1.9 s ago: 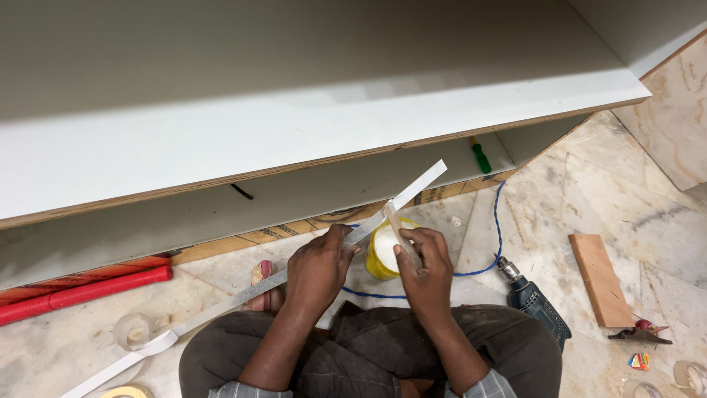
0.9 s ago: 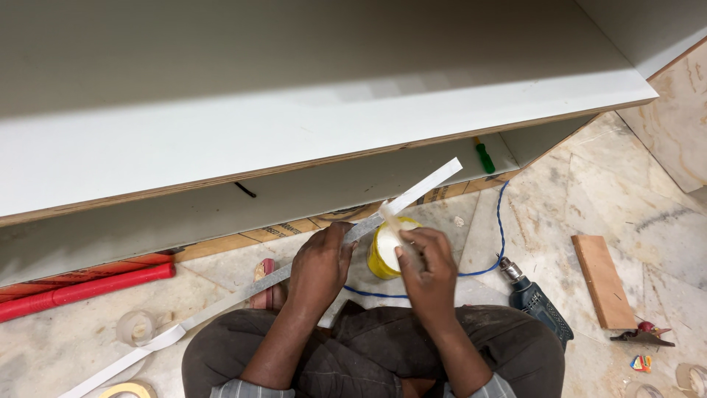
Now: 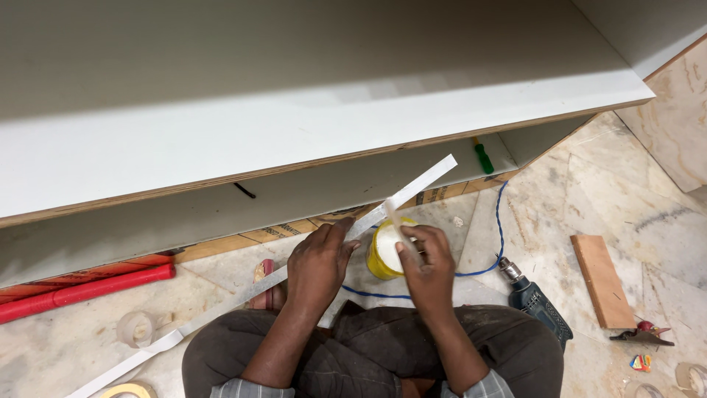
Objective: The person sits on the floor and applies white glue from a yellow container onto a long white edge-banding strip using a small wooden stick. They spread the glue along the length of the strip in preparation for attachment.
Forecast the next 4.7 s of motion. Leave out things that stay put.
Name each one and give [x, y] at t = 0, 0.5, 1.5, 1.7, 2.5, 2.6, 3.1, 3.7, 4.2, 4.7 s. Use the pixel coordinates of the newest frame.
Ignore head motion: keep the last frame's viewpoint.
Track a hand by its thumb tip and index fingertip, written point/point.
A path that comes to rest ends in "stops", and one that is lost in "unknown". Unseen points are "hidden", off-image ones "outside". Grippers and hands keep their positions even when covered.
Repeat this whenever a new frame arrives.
small wooden glue stick: [400, 230] [406, 226] [394, 237] [400, 249] [442, 244] [432, 234] [403, 244] [403, 232] [418, 222] [400, 243]
left hand: [357, 245]/[348, 221] [348, 251]/[348, 216] [352, 244]/[349, 216] [351, 245]/[345, 216] [358, 250]/[353, 226] [358, 252]/[354, 228] [361, 252]/[354, 230] [362, 253]/[356, 233] [363, 250]/[357, 231] [364, 251]/[355, 225]
right hand: [398, 244]/[403, 229] [401, 244]/[409, 231] [402, 249]/[398, 249] [411, 245]/[410, 247] [463, 264]/[450, 252] [447, 257]/[439, 242] [398, 268]/[403, 246] [408, 256]/[408, 237] [419, 243]/[418, 225] [394, 265]/[402, 243]

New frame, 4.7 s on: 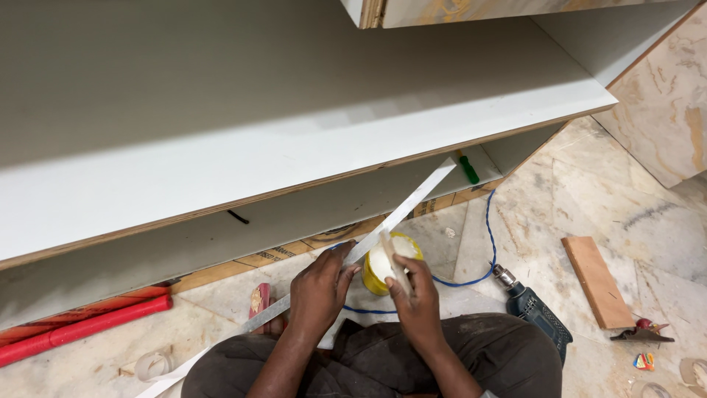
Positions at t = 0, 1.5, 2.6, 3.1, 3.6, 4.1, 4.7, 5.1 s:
small wooden glue stick: [393, 258] [433, 229] [389, 260] [396, 248] [384, 253] [407, 248] [379, 256] [438, 264]
right hand: [388, 280]/[395, 257] [429, 253]/[436, 231] [386, 281]/[390, 262] [395, 269]/[398, 252] [387, 276]/[390, 258] [405, 270]/[408, 251] [381, 279]/[384, 259] [425, 290]/[422, 274]

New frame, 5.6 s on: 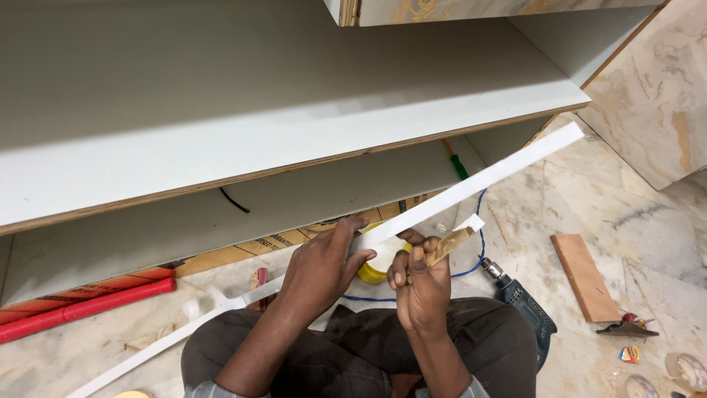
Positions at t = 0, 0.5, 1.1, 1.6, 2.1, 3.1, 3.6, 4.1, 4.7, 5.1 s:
long white edge-banding strip: [370, 238] [385, 237] [354, 284] [409, 288] [404, 274] [407, 268] [398, 252] [390, 249] [378, 248] [375, 248]
small wooden glue stick: [451, 242] [460, 225] [478, 225] [490, 258] [472, 271] [437, 260] [436, 264] [389, 234] [385, 261] [453, 262]
left hand: [373, 255]/[359, 225] [392, 257]/[377, 210] [259, 367]/[244, 312] [416, 308]/[410, 278] [406, 294]/[410, 254] [407, 290]/[411, 251] [398, 274]/[397, 239] [391, 269]/[391, 229] [377, 262]/[375, 240] [379, 263]/[369, 242]
right hand: [422, 247]/[424, 247] [433, 229]/[434, 226] [463, 230]/[444, 215] [473, 260]/[463, 255] [472, 290]/[477, 272] [448, 282]/[445, 265] [452, 288]/[447, 277] [390, 243]/[392, 237] [389, 253]/[388, 246] [475, 269]/[462, 265]

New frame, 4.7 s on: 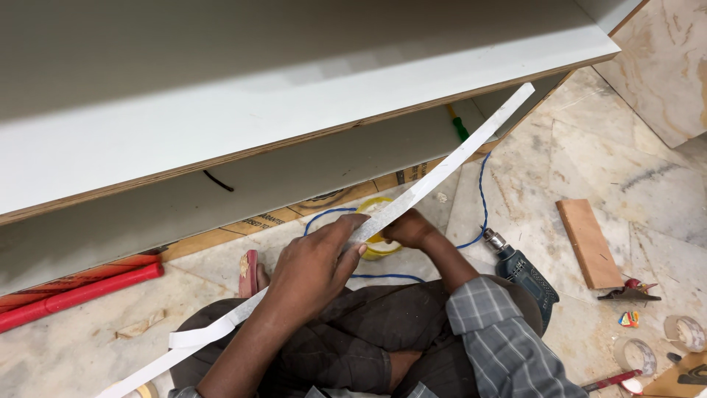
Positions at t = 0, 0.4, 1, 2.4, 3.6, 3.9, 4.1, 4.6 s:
long white edge-banding strip: [365, 231] [362, 230] [365, 236] [380, 247] [382, 253] [361, 261] [356, 261] [349, 260]
small wooden glue stick: [378, 237] [448, 240] [422, 225] [493, 209] [497, 213] [497, 212] [492, 212] [485, 204]
left hand: [362, 247]/[361, 222] [365, 248]/[355, 223] [370, 252]/[360, 227] [392, 276]/[392, 232] [393, 220]/[385, 226] [310, 217]/[301, 217] [269, 213]/[263, 211] [344, 282]/[342, 260]
right hand: [381, 228]/[381, 221] [472, 248]/[458, 244] [420, 253]/[428, 231] [482, 207]/[460, 196] [486, 216]/[466, 205] [486, 215]/[468, 205] [483, 214]/[467, 203] [477, 209]/[455, 196]

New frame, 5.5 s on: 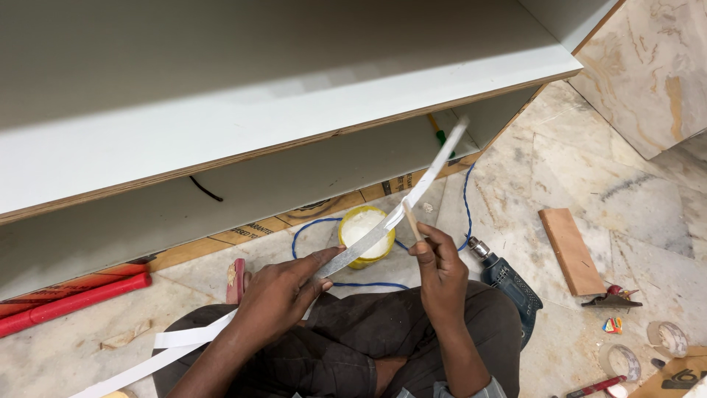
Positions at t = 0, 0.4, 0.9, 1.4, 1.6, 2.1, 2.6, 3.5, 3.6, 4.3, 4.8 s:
long white edge-banding strip: [340, 261] [340, 262] [336, 257] [336, 259] [338, 260] [335, 256] [344, 262] [312, 256] stops
small wooden glue stick: [413, 224] [395, 231] [382, 259] [444, 202] [429, 206] [384, 252] [468, 212] [413, 179] [411, 170] [363, 227] [351, 230]
left hand: [330, 284]/[338, 243] [330, 284]/[339, 244] [331, 279]/[335, 240] [326, 281]/[335, 241] [328, 282]/[337, 245] [329, 276]/[335, 237] [334, 284]/[343, 245] [308, 285]/[306, 235] [308, 283]/[306, 234] [312, 282]/[306, 234] [309, 276]/[302, 245]
right hand: [418, 244]/[419, 227] [406, 253]/[402, 235] [383, 279]/[391, 259] [446, 220]/[456, 204] [434, 224]/[440, 207] [404, 270]/[399, 252] [472, 235]/[468, 219] [420, 202]/[421, 184] [418, 194]/[420, 176] [363, 247]/[369, 223] [359, 251]/[360, 228]

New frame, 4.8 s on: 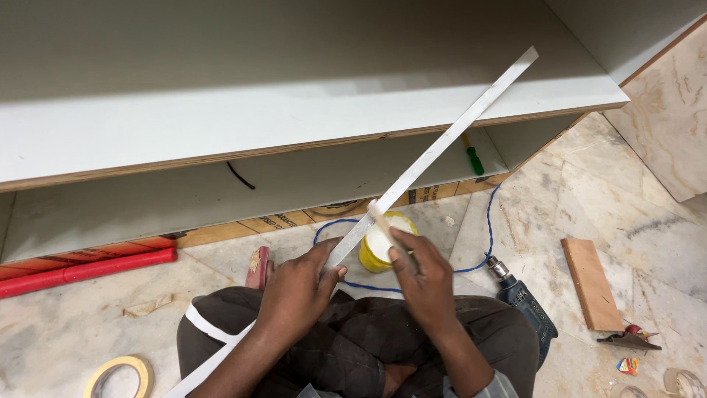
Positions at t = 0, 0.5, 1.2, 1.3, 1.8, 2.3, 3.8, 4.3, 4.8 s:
long white edge-banding strip: [342, 249] [339, 248] [338, 246] [337, 247] [338, 246] [339, 244] [333, 256] [338, 255] [331, 268]
small wooden glue stick: [387, 230] [370, 260] [371, 253] [368, 260] [364, 240] [404, 223] [396, 245] [437, 242] [399, 238]
left hand: [343, 269]/[338, 239] [341, 267]/[335, 236] [344, 264]/[329, 226] [343, 263]/[327, 224] [345, 264]/[320, 216] [347, 263]/[323, 208] [313, 312]/[302, 269] [318, 303]/[311, 266] [319, 307]/[309, 275]
right hand: [393, 251]/[395, 230] [381, 279]/[383, 256] [374, 271]/[378, 249] [378, 282]/[379, 260] [379, 265]/[377, 242] [408, 251]/[400, 230] [351, 254]/[372, 250] [436, 258]/[421, 246] [406, 248]/[408, 237]

